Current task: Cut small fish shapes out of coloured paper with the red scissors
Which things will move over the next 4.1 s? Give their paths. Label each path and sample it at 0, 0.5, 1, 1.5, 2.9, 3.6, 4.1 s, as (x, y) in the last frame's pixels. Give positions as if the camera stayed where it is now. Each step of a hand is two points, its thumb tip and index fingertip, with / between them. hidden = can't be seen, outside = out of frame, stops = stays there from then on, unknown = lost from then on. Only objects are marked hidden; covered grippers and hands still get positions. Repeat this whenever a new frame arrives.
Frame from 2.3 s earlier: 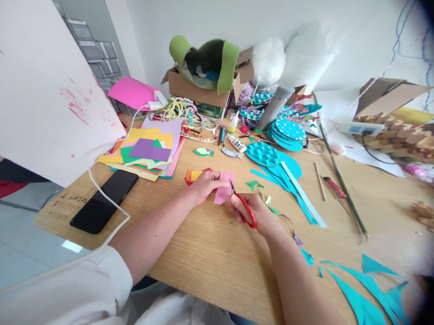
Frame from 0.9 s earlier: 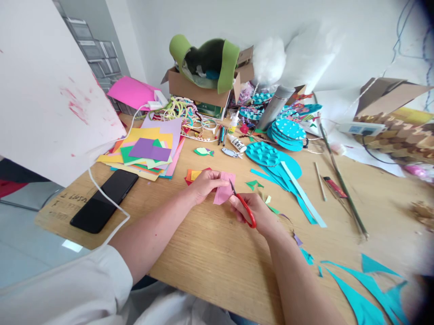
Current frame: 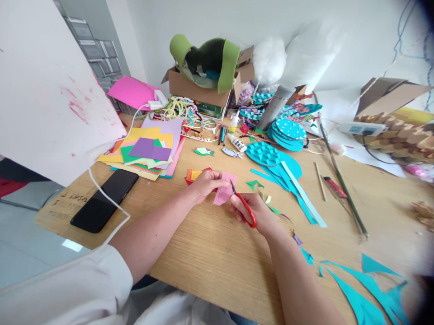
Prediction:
right hand: (226, 198)/(233, 213) (227, 197)/(233, 213) (226, 198)/(232, 213) (226, 198)/(234, 213) (235, 193)/(231, 210) (233, 197)/(229, 209) (233, 197)/(229, 211)

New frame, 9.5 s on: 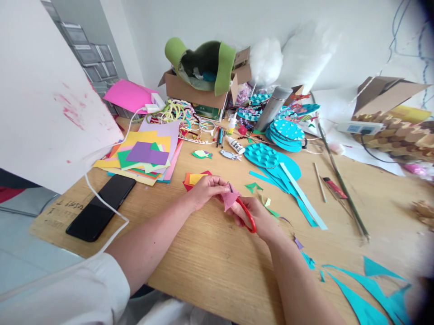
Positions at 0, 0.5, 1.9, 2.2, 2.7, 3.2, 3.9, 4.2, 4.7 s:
pink paper piece: (229, 197) (229, 197) (223, 201) (220, 200) (221, 200) (221, 200) (216, 198) stops

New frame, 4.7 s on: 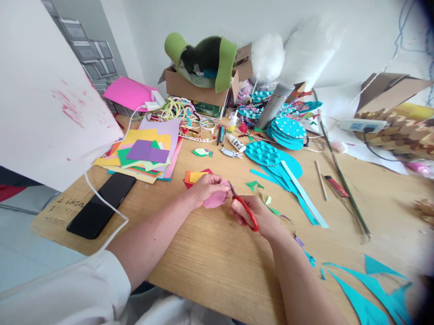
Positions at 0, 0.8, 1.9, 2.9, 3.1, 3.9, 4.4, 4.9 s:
red-handled scissors: (242, 205) (245, 200) (242, 205) (243, 208) (243, 208) (247, 197) (239, 201) (239, 202)
pink paper piece: (216, 196) (223, 190) (217, 194) (215, 195) (215, 195) (228, 172) (217, 177) (216, 176)
left hand: (232, 189)/(226, 190) (230, 185)/(234, 186) (233, 188)/(227, 192) (231, 191)/(225, 193) (231, 192)/(225, 194) (225, 177)/(226, 178) (233, 184)/(230, 187) (231, 185)/(228, 189)
right hand: (226, 204)/(238, 219) (232, 195)/(239, 212) (229, 202)/(232, 218) (232, 205)/(232, 219) (233, 205)/(233, 220) (241, 186)/(233, 204) (224, 195)/(229, 209) (225, 197)/(226, 210)

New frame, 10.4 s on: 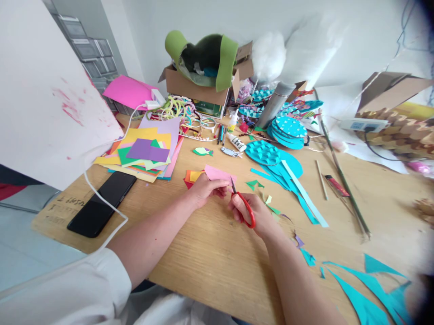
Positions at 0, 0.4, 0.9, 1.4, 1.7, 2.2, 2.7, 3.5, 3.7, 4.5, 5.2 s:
pink paper piece: (218, 174) (219, 175) (219, 176) (219, 175) (222, 180) (224, 192) (222, 196) (225, 197) (225, 197) stops
left hand: (232, 183)/(228, 188) (230, 185)/(229, 189) (230, 185)/(228, 191) (232, 180)/(230, 186) (226, 173)/(220, 171) (232, 183)/(229, 183) (232, 186)/(229, 187) stops
right hand: (227, 197)/(232, 213) (236, 193)/(227, 213) (228, 197)/(227, 211) (228, 196)/(232, 213) (230, 196)/(231, 213) (237, 192)/(231, 210) (234, 196)/(230, 214) stops

